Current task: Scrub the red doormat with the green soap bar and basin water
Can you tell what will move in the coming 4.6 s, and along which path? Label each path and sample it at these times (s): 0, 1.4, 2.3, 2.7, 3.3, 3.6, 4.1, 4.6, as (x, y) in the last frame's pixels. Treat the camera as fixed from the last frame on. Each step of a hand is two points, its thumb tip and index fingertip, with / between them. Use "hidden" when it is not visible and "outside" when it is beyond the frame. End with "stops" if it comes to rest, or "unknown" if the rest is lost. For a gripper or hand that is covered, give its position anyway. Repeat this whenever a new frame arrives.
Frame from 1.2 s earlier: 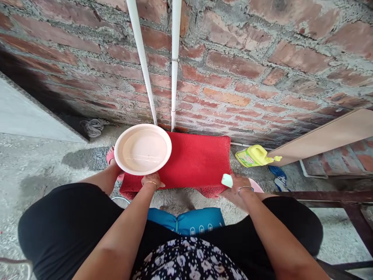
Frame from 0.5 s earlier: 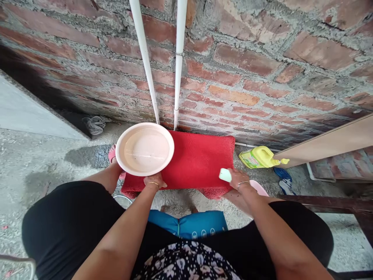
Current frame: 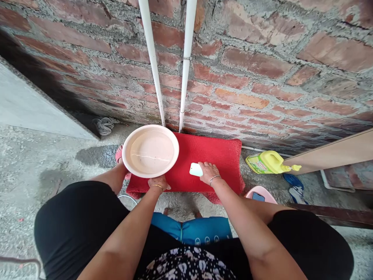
pale green soap bar: (196, 170) (220, 166) (221, 180) (237, 181) (228, 179) (226, 190) (224, 190) (221, 177)
right hand: (203, 176)/(200, 164) (225, 174)/(223, 163) (229, 188)/(226, 174) (242, 191)/(241, 178) (233, 189)/(231, 176) (231, 197)/(229, 186) (229, 196)/(227, 186) (228, 183)/(224, 172)

